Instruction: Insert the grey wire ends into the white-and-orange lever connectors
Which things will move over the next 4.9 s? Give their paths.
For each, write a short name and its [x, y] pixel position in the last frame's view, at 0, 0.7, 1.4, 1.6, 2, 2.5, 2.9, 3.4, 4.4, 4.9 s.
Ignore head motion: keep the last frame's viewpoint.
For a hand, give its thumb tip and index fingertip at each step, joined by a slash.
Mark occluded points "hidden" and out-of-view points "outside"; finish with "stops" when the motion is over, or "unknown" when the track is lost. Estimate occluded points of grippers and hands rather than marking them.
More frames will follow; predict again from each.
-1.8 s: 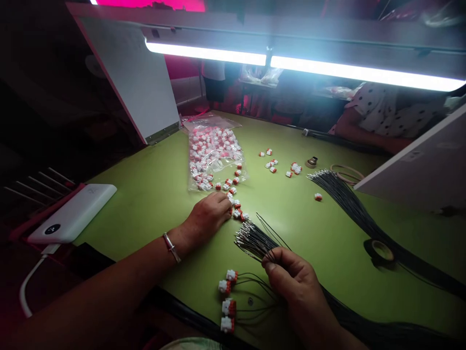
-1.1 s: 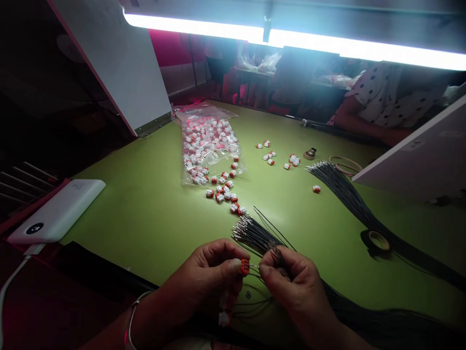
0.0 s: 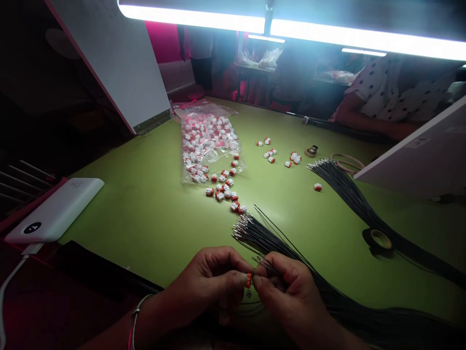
small bunch of grey wires: [271, 270] [269, 268] [264, 258] [272, 256] [276, 260] [273, 265] [274, 267] [273, 271] [268, 278] [261, 278]
white-and-orange lever connector: [247, 280] [243, 280] [231, 265] [231, 265] hidden hidden hidden hidden hidden hidden
white-and-orange lever connector: [242, 209] [242, 209] [235, 210] [231, 218] [239, 258] [240, 267] [239, 266] [240, 269] [248, 277] hidden
left hand: [250, 278]/[250, 278] [243, 277]/[242, 278] [234, 208]/[235, 211] [233, 224]/[236, 219] [243, 268]/[243, 252] [245, 276]/[244, 265] [240, 272]/[237, 262] [242, 277]/[237, 266] [251, 287]/[243, 275] unknown
right hand: [253, 276]/[266, 291] [260, 266]/[261, 282] [260, 261]/[261, 266] [262, 259]/[268, 265] [262, 261]/[269, 272] [257, 266]/[264, 276] [258, 272]/[269, 284] [259, 276]/[270, 288] [259, 283]/[262, 295] [250, 280]/[258, 290]

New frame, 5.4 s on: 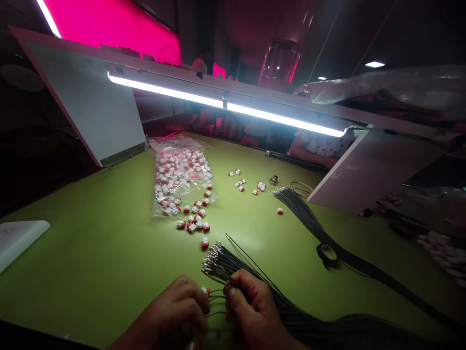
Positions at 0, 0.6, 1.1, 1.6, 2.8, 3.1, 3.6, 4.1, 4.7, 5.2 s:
small bunch of grey wires: [232, 286] [240, 270] [239, 271] [248, 271] [248, 282] [247, 283] [244, 290] [242, 276] [242, 277] [240, 285]
white-and-orange lever connector: hidden [203, 245] [203, 245] [209, 265] [224, 298] [224, 301] [226, 302] [215, 283] hidden hidden
white-and-orange lever connector: hidden hidden [214, 249] [214, 249] [214, 249] [214, 249] [214, 249] [214, 249] [216, 280] [220, 294]
right hand: [229, 282]/[229, 299] [236, 270]/[231, 276] [235, 274]/[239, 279] [239, 275]/[247, 285] [236, 292]/[245, 302] [234, 296]/[244, 307] [233, 291]/[240, 312] [240, 278]/[235, 284] [235, 282]/[243, 294] [234, 289]/[236, 296]

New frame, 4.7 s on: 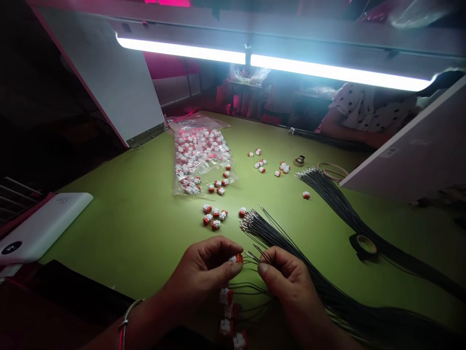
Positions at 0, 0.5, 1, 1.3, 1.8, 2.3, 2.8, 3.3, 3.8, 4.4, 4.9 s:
small bunch of grey wires: [264, 259] [262, 266] [263, 268] [264, 269] [262, 269] [262, 271] [261, 273] [260, 271] [258, 261] [261, 263] [260, 267]
white-and-orange lever connector: [237, 260] [241, 274] [243, 275] [243, 278] [243, 279] [245, 285] [246, 286] [243, 285] [224, 265] stops
white-and-orange lever connector: [208, 219] [208, 219] [208, 219] [208, 219] [208, 219] [208, 219] [208, 219] [208, 219] [217, 234] [232, 261] [238, 267]
left hand: [244, 263]/[242, 255] [244, 277]/[245, 268] [245, 281]/[243, 271] [247, 288]/[243, 275] [246, 285]/[243, 275] [251, 295]/[246, 283] [250, 293]/[244, 283] [248, 291]/[242, 284] [216, 227]/[221, 222] [236, 259]/[233, 253] [240, 257]/[242, 254]
right hand: [257, 263]/[265, 275] [255, 269]/[257, 276] [252, 271]/[264, 288] [250, 271]/[264, 288] [251, 268]/[259, 289] [251, 272]/[260, 293] [252, 273]/[259, 295] [253, 272]/[257, 293] [256, 262]/[256, 270] [255, 264]/[261, 280] [254, 270]/[257, 288]

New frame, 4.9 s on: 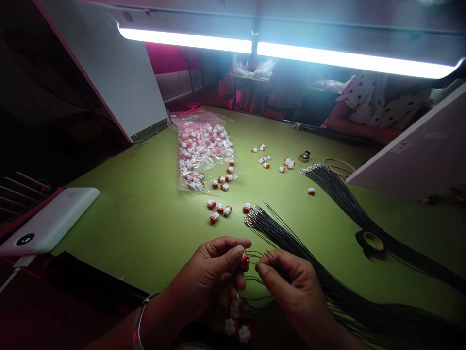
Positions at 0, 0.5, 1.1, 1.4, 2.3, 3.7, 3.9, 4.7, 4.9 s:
small bunch of grey wires: [265, 262] [271, 264] [267, 279] [265, 281] [263, 275] [263, 258] [264, 260] [264, 269] [263, 270]
white-and-orange lever connector: [243, 261] [245, 264] [245, 265] [246, 265] [250, 272] [229, 265] [229, 265] hidden hidden
white-and-orange lever connector: [215, 218] [215, 218] [215, 218] [215, 218] [215, 218] [214, 218] [218, 224] [244, 260] [249, 261]
left hand: [246, 251]/[247, 249] [246, 252]/[243, 266] [247, 255]/[239, 270] [250, 261]/[242, 271] [253, 264]/[244, 274] [218, 223]/[218, 215] [223, 224]/[223, 224] [247, 256]/[246, 252] [249, 259]/[247, 253]
right hand: [259, 264]/[263, 282] [263, 267]/[269, 284] [267, 281]/[263, 293] [268, 285]/[264, 298] [263, 281]/[262, 295] [262, 260]/[262, 265] [261, 263]/[267, 273] [260, 269]/[268, 286] [259, 270]/[268, 288]

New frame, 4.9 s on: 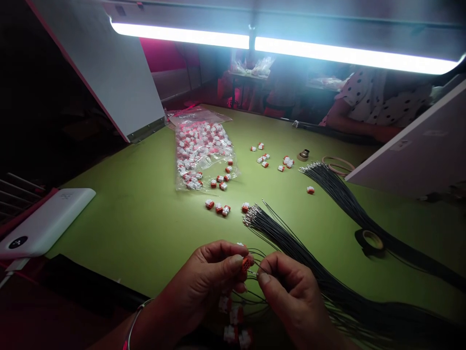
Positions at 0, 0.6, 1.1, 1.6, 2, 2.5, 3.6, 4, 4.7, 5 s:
small bunch of grey wires: [262, 271] [262, 275] [262, 277] [261, 273] [263, 261] [257, 263] [257, 277] [255, 279] stops
white-and-orange lever connector: [247, 262] [246, 278] [253, 279] [251, 277] [239, 275] [226, 272] hidden hidden hidden hidden
white-and-orange lever connector: [226, 209] [226, 209] [226, 209] [226, 209] [226, 209] [227, 212] [241, 269] [241, 274] [242, 275] [241, 278]
left hand: [247, 260]/[245, 254] [253, 280]/[246, 272] [254, 287]/[245, 278] [250, 285]/[243, 278] [245, 295]/[241, 290] [229, 213]/[228, 215] [241, 268]/[244, 265] [245, 275]/[243, 273] [246, 278]/[243, 280] [245, 282]/[244, 281]
right hand: [258, 271]/[267, 289] [254, 273]/[269, 292] [257, 273]/[269, 294] [258, 276]/[264, 296] [261, 266]/[259, 276] [254, 262]/[257, 272] [265, 282]/[263, 297] [264, 288]/[262, 302] [261, 294]/[261, 311] [260, 288]/[261, 302]

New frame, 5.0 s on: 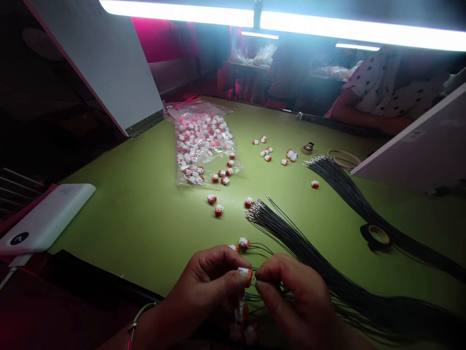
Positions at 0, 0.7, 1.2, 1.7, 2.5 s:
small bunch of grey wires: [258, 277] [260, 276] [260, 278] [258, 277] [269, 286]
white-and-orange lever connector: [245, 275] [247, 277] [248, 280] [242, 288] hidden
left hand: [250, 278]/[248, 276] [249, 276]/[247, 274] [249, 279]/[247, 277] [244, 289]/[246, 285] [253, 267]/[252, 272]
right hand: [265, 284]/[266, 298] [262, 278]/[268, 295] [263, 284]/[270, 301] [264, 275]/[264, 280] [287, 234]/[284, 239]

